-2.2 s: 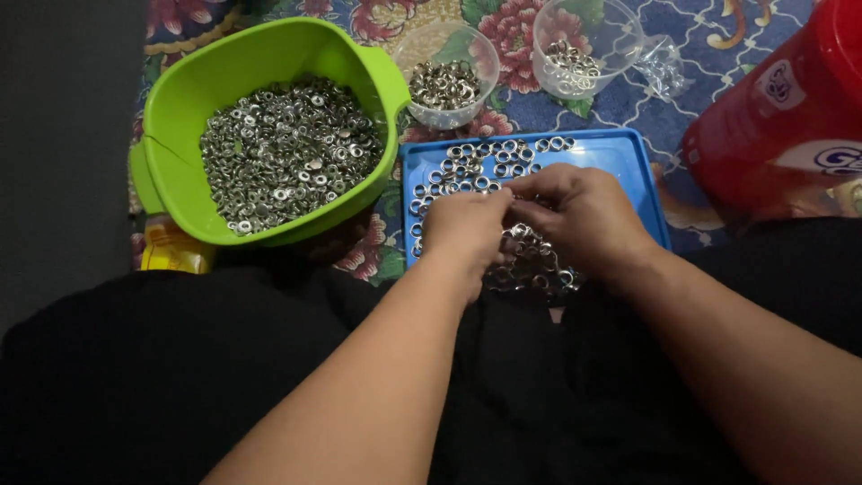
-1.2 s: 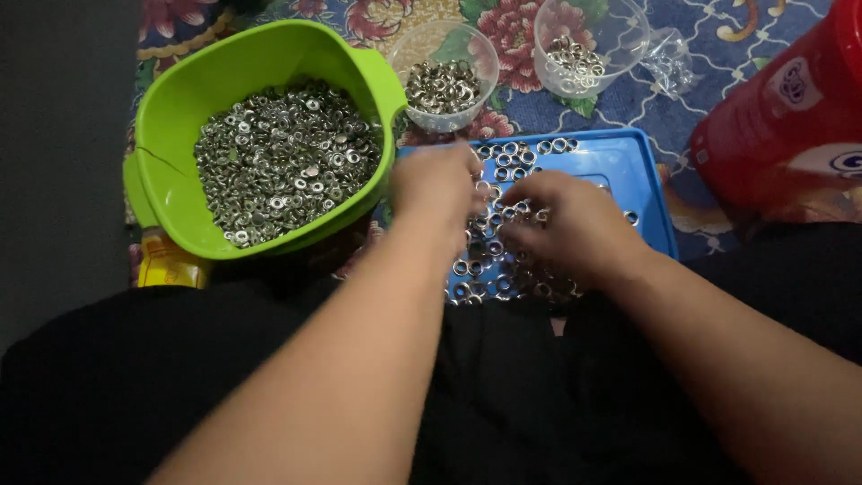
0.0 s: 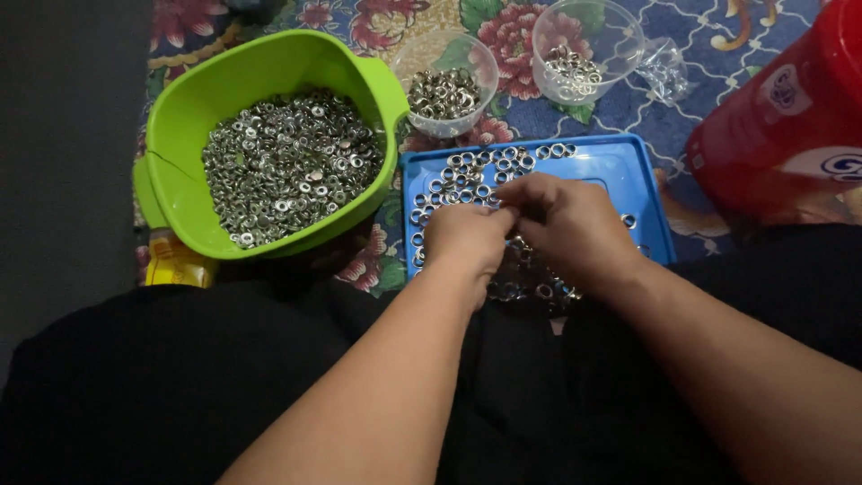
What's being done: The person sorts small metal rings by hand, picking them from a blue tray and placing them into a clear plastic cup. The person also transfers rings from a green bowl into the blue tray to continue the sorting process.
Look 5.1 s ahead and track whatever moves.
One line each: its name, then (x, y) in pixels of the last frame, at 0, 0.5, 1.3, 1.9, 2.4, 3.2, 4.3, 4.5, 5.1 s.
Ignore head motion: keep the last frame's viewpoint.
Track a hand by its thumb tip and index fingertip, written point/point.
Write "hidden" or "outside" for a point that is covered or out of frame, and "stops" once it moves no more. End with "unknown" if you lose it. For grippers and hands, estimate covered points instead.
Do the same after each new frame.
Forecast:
left hand: (506, 220)/(506, 222) (490, 202)/(490, 199) (443, 144)/(452, 162) (450, 111)/(450, 113) (510, 206)/(504, 211) (493, 209)/(497, 203) (427, 117)/(433, 117) (490, 171)/(495, 183) (490, 168)/(493, 179)
right hand: (516, 226)/(496, 198) (505, 226)/(496, 195) (513, 239)/(505, 228) (515, 215)/(506, 204) (511, 215)/(506, 208) (507, 201)/(515, 195) (540, 222)/(520, 183) (522, 191)/(520, 174) (520, 198)/(505, 179)

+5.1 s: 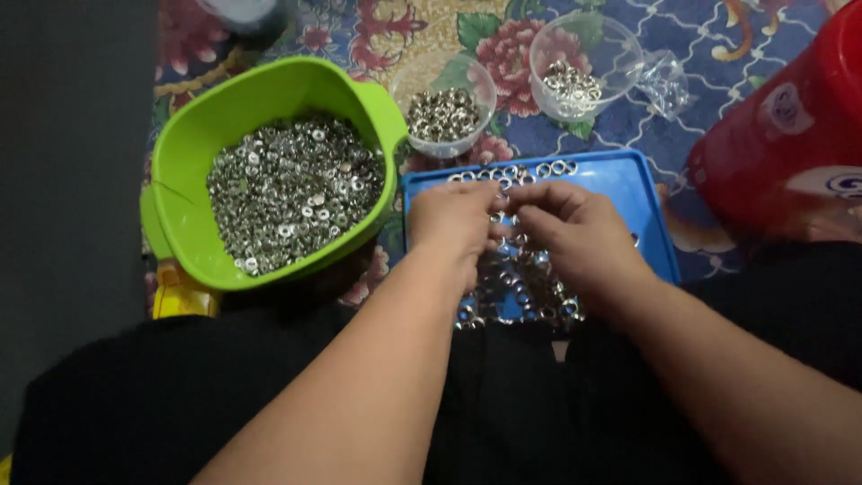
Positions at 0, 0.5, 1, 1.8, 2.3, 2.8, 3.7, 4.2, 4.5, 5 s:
green plastic bowl: (273, 172) (273, 172) (257, 158) (251, 158) (249, 156) (254, 155) (248, 171) stops
left hand: (491, 185)/(495, 195) (391, 110)/(381, 112) (371, 128)/(380, 127) (415, 157)/(414, 165) (418, 146)/(429, 155) (454, 155)/(462, 156) (491, 139)/(504, 144) (497, 223)/(491, 201) (479, 271)/(474, 240) (482, 253)/(485, 255)
right hand: (522, 217)/(506, 197) (521, 229)/(499, 216) (520, 228)/(499, 215) (521, 226)/(501, 216) (522, 228)/(502, 217) (519, 233)/(502, 222) (522, 202)/(511, 185) (593, 115)/(587, 112) (570, 170)/(565, 163) (526, 262)/(516, 251)

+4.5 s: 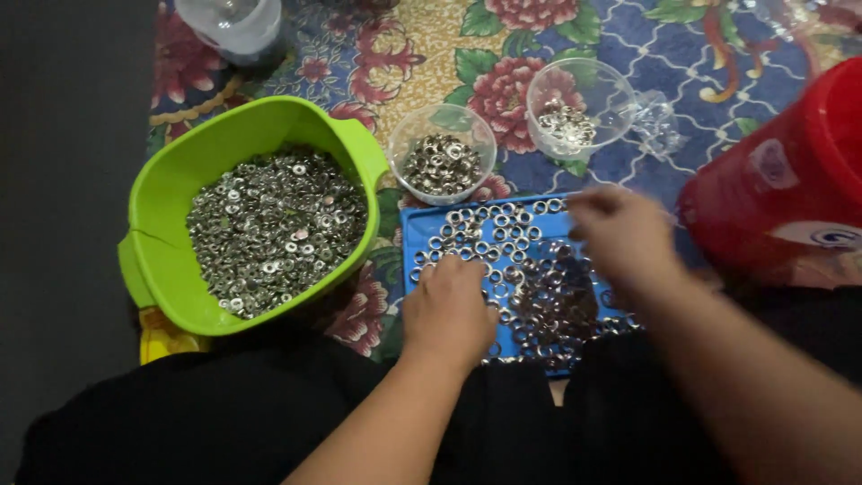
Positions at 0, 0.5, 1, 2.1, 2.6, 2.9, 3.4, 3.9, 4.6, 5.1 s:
small metal ring: hidden hidden (506, 276) (514, 252) (513, 240) (448, 186) hidden hidden hidden hidden
left hand: (483, 310)/(479, 277) (487, 291)/(489, 291) (493, 271)/(504, 255) (506, 252)/(478, 212) (506, 225)/(509, 240) (433, 167)/(435, 153) (549, 260)/(546, 258) (433, 164)/(438, 157) (526, 255)/(528, 253) (539, 260)/(512, 249)
right hand: (576, 211)/(570, 203) (530, 300)/(520, 288) (532, 245)/(535, 246) (539, 265)/(533, 236) (554, 256)/(551, 223) (549, 258)/(555, 240) (538, 254)/(556, 237) (515, 337)/(506, 299) (542, 265)/(523, 252) (529, 269)/(522, 252)

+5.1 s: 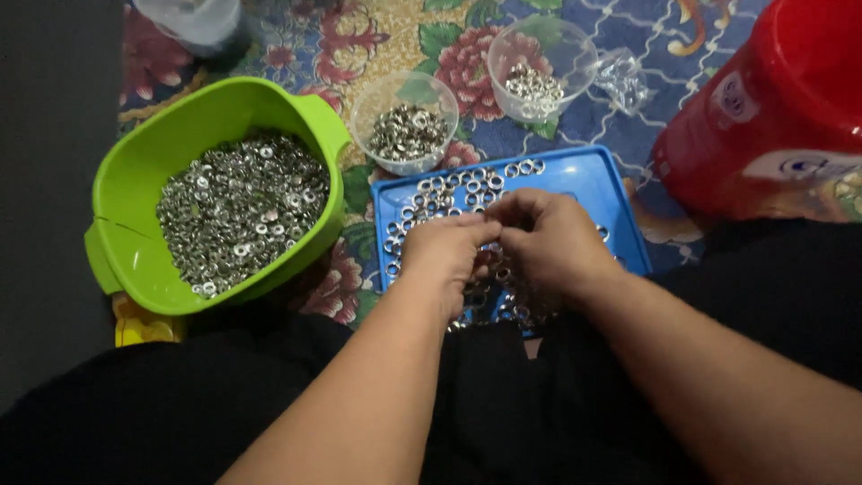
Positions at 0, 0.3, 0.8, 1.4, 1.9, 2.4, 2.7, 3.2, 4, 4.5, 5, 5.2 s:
small metal ring: hidden (485, 248) (478, 246) (476, 254) (478, 236) (483, 236) (487, 229) hidden hidden hidden hidden hidden
left hand: (504, 229)/(481, 225) (478, 217)/(476, 222) (473, 207)/(475, 214) (477, 217)/(473, 220) (467, 236)/(449, 218) (477, 224)/(474, 224) (481, 227)/(481, 229) (440, 193)/(448, 195) (494, 220)/(484, 214) (485, 212)/(488, 200) (475, 212)/(485, 211) (423, 172)/(437, 174)
right hand: (493, 236)/(486, 221) (486, 234)/(480, 220) (479, 228)/(471, 214) (475, 238)/(476, 229) (488, 233)/(483, 227) (494, 232)/(490, 227) (498, 229)/(495, 223) (504, 278)/(495, 236) (497, 226)/(496, 212) (511, 201)/(506, 180) (501, 204)/(511, 190) (505, 217)/(507, 207)

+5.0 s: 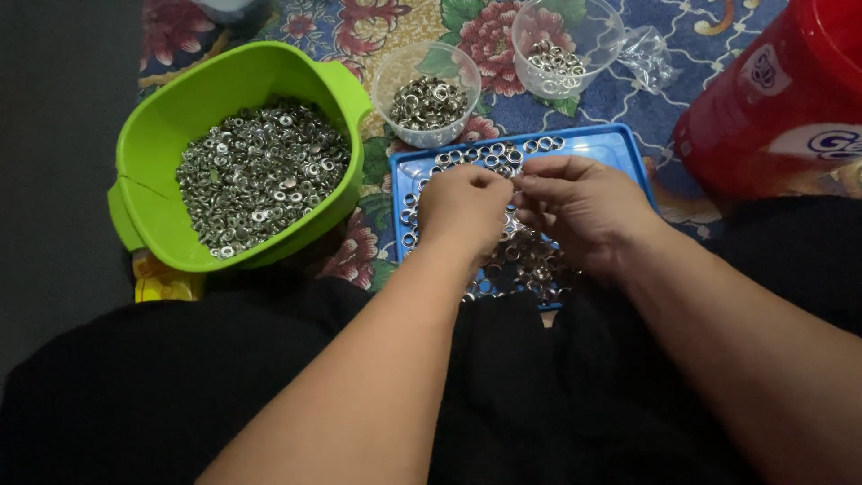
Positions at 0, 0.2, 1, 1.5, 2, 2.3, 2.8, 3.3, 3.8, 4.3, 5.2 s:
small metal ring: hidden hidden hidden hidden hidden (507, 196) (512, 176) (512, 192) (518, 188) hidden hidden
left hand: (493, 189)/(502, 189) (443, 145)/(456, 149) (479, 221)/(481, 208) (488, 263)/(488, 250) (476, 220)/(480, 205) (495, 198)/(495, 179) (496, 169)/(490, 157) (501, 177)/(507, 176) (509, 191)/(504, 186) (452, 133)/(448, 127) (455, 120)/(435, 113)
right hand: (519, 182)/(529, 169) (523, 195)/(524, 186) (604, 94)/(617, 78) (535, 260)/(524, 223) (535, 221)/(530, 208) (545, 173)/(544, 175) (532, 171)/(537, 175) (501, 200)/(515, 190) (520, 186)/(527, 187) (526, 201)/(524, 188) (540, 222)/(538, 193)

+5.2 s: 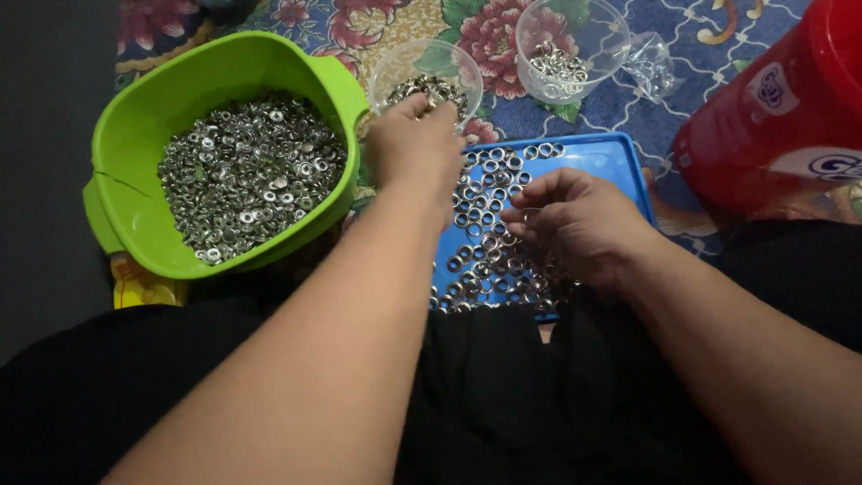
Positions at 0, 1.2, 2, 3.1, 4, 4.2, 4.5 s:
left hand: (450, 117)/(428, 109) (449, 144)/(455, 130) (485, 259)/(479, 248) (477, 255)/(480, 249) (489, 261)/(488, 253) (479, 255)/(484, 252) (473, 252)/(486, 254)
right hand: (533, 224)/(531, 195) (579, 211)/(587, 200) (535, 203)/(544, 194) (611, 29)/(590, 38) (545, 250)/(536, 233) (538, 227)/(527, 227) (535, 233)/(514, 221)

